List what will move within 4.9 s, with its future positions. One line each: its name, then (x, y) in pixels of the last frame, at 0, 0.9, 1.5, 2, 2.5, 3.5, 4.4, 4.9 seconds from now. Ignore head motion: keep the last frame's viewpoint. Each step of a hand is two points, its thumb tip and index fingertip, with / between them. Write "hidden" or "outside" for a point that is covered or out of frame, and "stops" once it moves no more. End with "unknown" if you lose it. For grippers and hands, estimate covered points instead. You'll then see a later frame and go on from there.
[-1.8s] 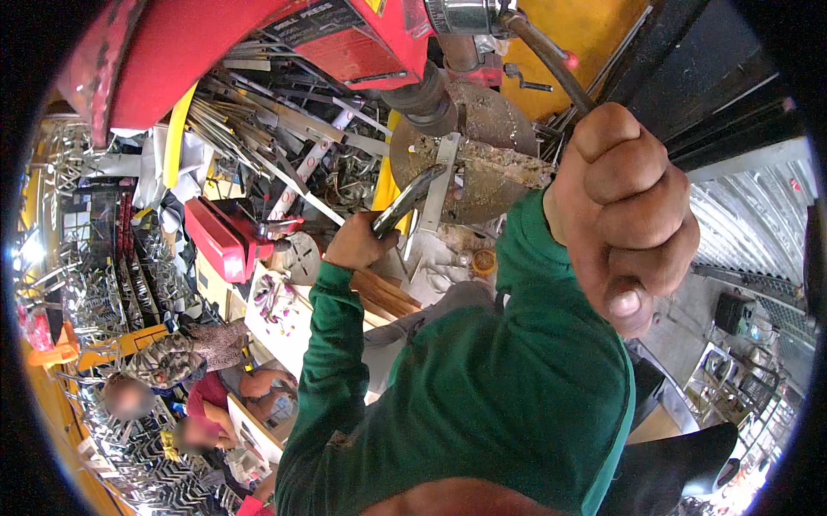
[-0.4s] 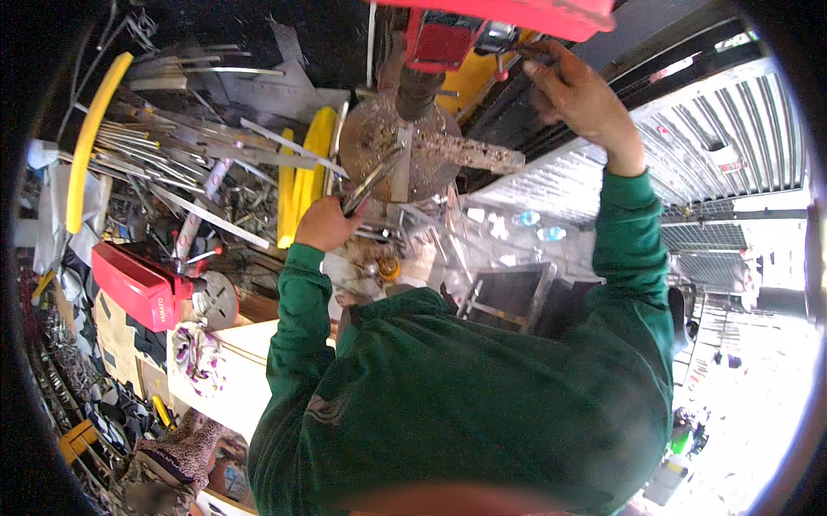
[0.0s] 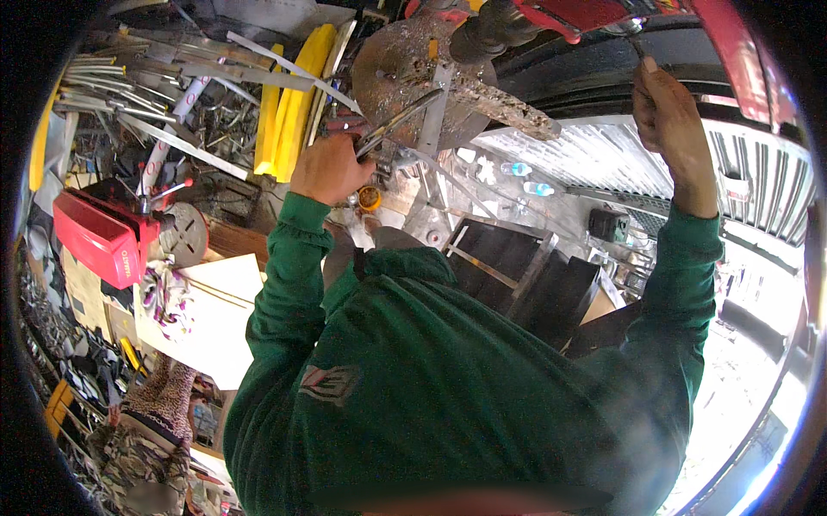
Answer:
metal locking pliers: (392, 125) (392, 127) (395, 126) (394, 125) (395, 126) (378, 116) (373, 101) (368, 98)
short flat metal strip with holes: (435, 108) (439, 110) (440, 109) (441, 108) (440, 109) (427, 105) (420, 100) (409, 99)
drill press feed handle with red knob: (637, 44) (635, 47) (636, 48) (634, 47) (634, 48) (632, 45) (691, 92) (691, 92)
left hand: (373, 160)/(348, 150) (372, 159)/(351, 157) (371, 161)/(349, 157) (373, 159)/(348, 155) (371, 157)/(349, 158) (353, 145)/(332, 140) (352, 130)/(335, 110) (342, 123)/(329, 104)
right hand: (634, 64)/(636, 88) (651, 63)/(652, 99) (652, 65)/(654, 100) (653, 65)/(651, 99) (654, 67)/(652, 100) (636, 75)/(638, 101) (702, 180)/(688, 116) (445, 30)/(473, 12)

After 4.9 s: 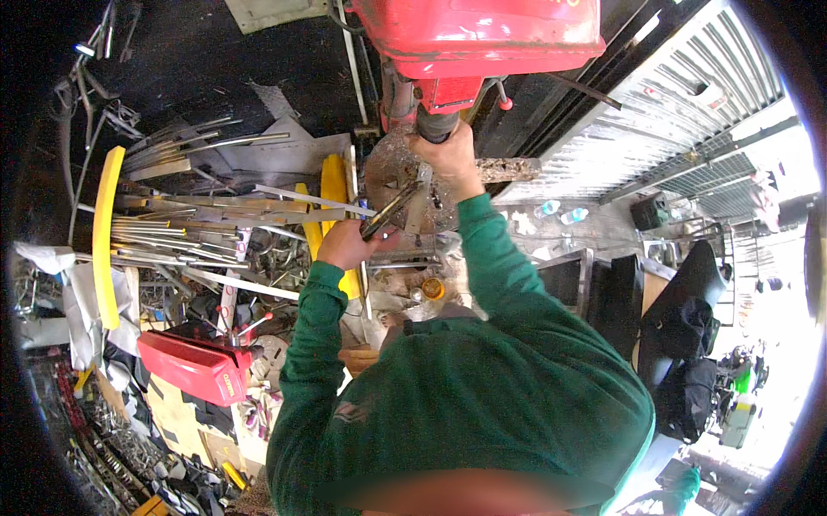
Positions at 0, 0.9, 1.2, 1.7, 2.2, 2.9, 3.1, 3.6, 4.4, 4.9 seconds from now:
metal locking pliers: (389, 210) (387, 219) (402, 221) (386, 215) (401, 225) (395, 223) (393, 221) (405, 227) (408, 227) (393, 255)
short flat metal strip with holes: (419, 199) (419, 200) (431, 197) (423, 196) (429, 202) (425, 202) (425, 199) (433, 215) (433, 196) (410, 216)
drill press feed handle with red knob: (558, 80) (521, 74) (525, 71) (521, 71) (529, 78) (530, 80) (520, 74) (508, 97) (508, 97) (582, 97)
left hand: (377, 236)/(363, 225) (379, 245)/(364, 247) (396, 254)/(379, 253) (367, 247)/(364, 240) (388, 260)/(381, 235) (382, 255)/(377, 239) (381, 252)/(376, 240) (397, 263)/(395, 236) (403, 262)/(389, 254) (410, 296)/(399, 283)
right hand: (411, 141)/(423, 115) (548, 90)/(546, 90) (550, 98)/(547, 99) (552, 76)/(540, 49) (547, 93)/(542, 88) (547, 100)/(543, 102) (564, 76)/(549, 56) (405, 137)/(446, 109) (679, 127)/(681, 104) outside

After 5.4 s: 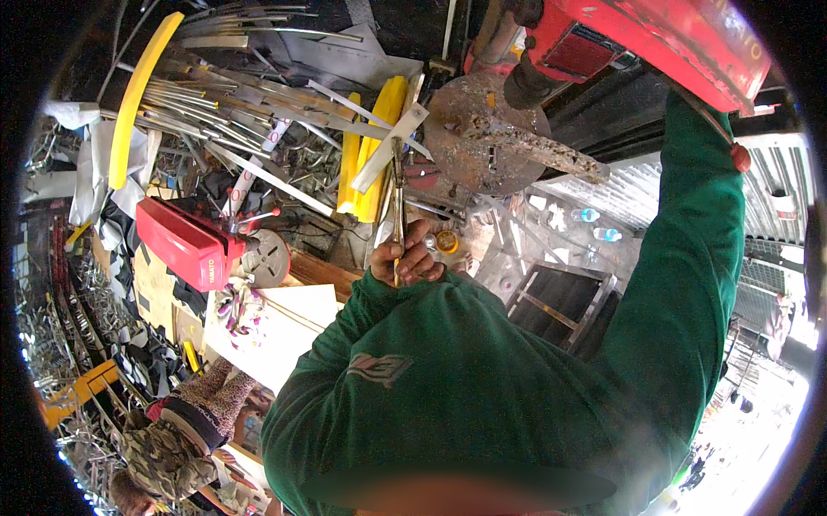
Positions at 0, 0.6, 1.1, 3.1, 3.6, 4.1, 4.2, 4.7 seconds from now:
metal locking pliers: (398, 206) (431, 210) (467, 197) (488, 196) (490, 195) (489, 194) (489, 194) (485, 188)
short flat metal strip with holes: (390, 147) (426, 146) (464, 145) (475, 149) stops
drill press feed handle with red knob: (698, 108) (702, 112) (688, 95) (618, 92) (618, 97) stops
left hand: (398, 251)/(407, 245) (432, 249)/(441, 243) (469, 215)/(481, 221) (495, 207)/(496, 232) (496, 205)/(494, 234) (495, 205)/(495, 223) (495, 204)/(497, 222) (480, 189)/(493, 202)
right hand: outside outside outside (728, 75)/(747, 64) unknown

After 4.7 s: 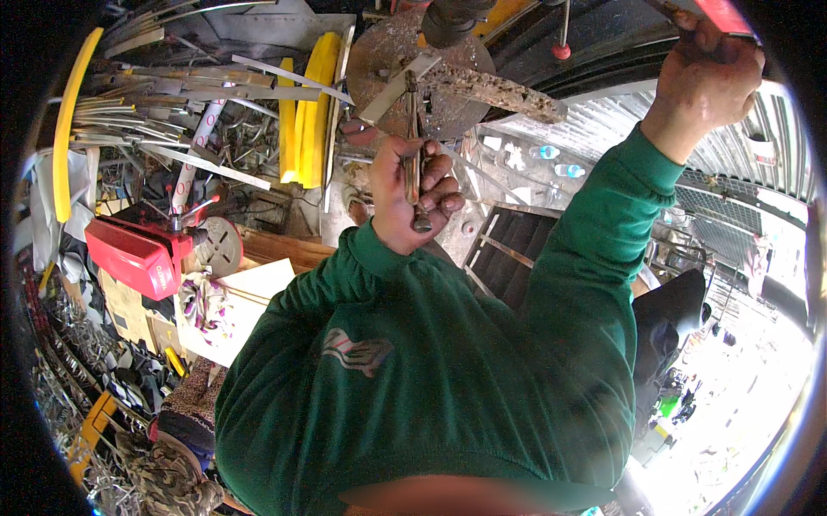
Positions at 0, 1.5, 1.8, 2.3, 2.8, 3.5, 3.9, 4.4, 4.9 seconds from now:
metal locking pliers: (415, 135) (405, 139) (413, 136) (413, 136) (405, 134) (386, 124) (386, 124) (383, 127) (362, 126)
short flat metal strip with holes: (399, 88) (396, 87) (400, 87) (399, 85) (391, 81) (380, 73) (384, 71) (373, 80) (377, 66)
drill press feed handle with red knob: (566, 18) (629, 31) (624, 41) (629, 48) (635, 47) (637, 50) (647, 73) hidden hidden
left hand: (409, 137)/(426, 151) (413, 163)/(413, 173) (426, 164)/(427, 174) (423, 151)/(425, 166) (410, 144)/(411, 163) (394, 133)/(396, 152) (387, 147)/(385, 164) (388, 121)/(393, 147) (362, 133)/(367, 146)

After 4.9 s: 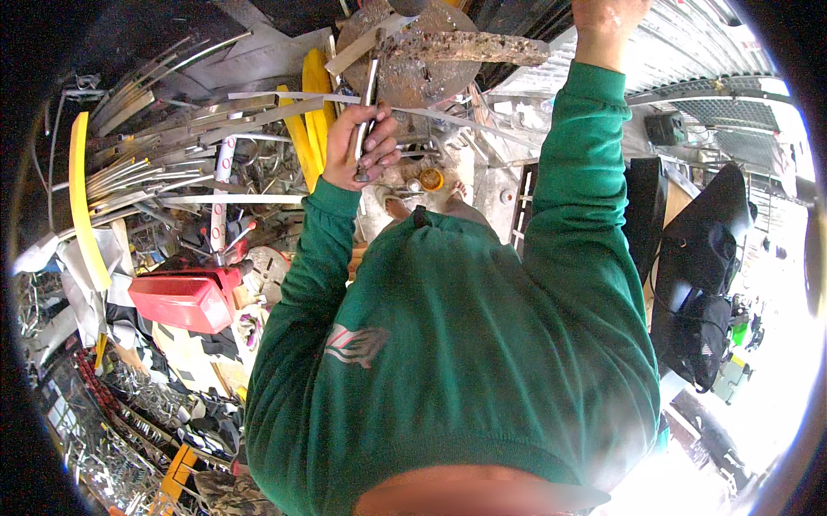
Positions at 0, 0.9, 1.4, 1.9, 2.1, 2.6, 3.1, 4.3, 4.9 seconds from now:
metal locking pliers: (368, 101) (364, 95) (373, 94) (380, 106) (390, 129) (364, 143) (372, 135) (399, 141) (375, 170)
short flat metal strip with holes: (363, 45) (366, 43) (372, 45) (381, 56) (385, 73) (356, 103) (358, 94) (383, 97) (342, 126)
left hand: (370, 107)/(379, 117) (359, 103)/(371, 117) (363, 96)/(380, 113) (374, 106)/(402, 122) (387, 136)/(410, 150) (396, 173)/(360, 152) (410, 170)/(370, 143) (430, 185)/(393, 160) (404, 206)/(364, 183)

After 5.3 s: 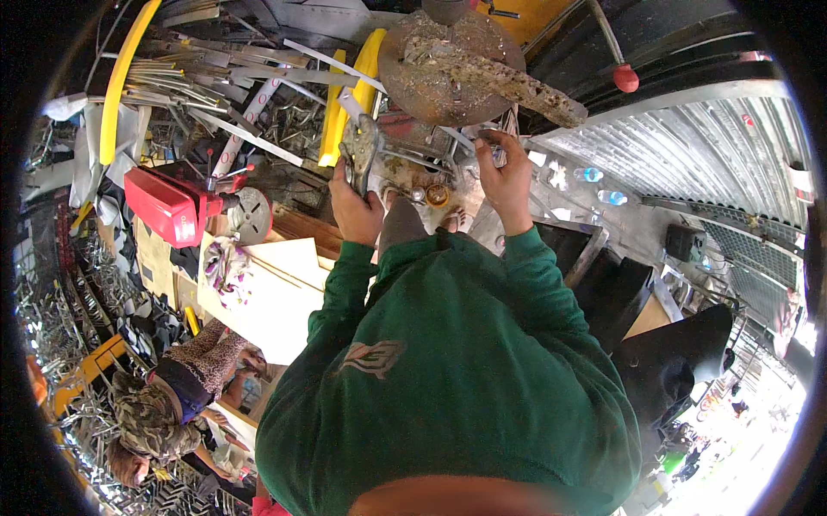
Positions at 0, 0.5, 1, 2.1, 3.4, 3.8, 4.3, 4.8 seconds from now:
metal locking pliers: (360, 152) (383, 149) (383, 148) (389, 163) (473, 125) (423, 162) (395, 178) (400, 171)
short flat metal strip with holes: (351, 107) (380, 99) (375, 98) (402, 129) (419, 114) (387, 153) (387, 112) (392, 109)
small steel bolt: (496, 155) (456, 145) (450, 142) hidden (318, 144) (318, 158) (336, 171) (340, 167)
left hand: (370, 188)/(340, 155) (416, 198)/(381, 155) (414, 196)/(387, 155) (399, 209)/(394, 180) (303, 151)/(321, 138) (315, 161)/(326, 156) (334, 169)/(345, 164) (337, 165)/(347, 162)
right hand: (483, 146)/(491, 140) (435, 151)/(453, 120) (426, 146)/(438, 121) (431, 162)/(429, 165) (501, 121)/(513, 127) (406, 151)/(417, 157) (361, 191)/(370, 156) (366, 179)/(371, 157)

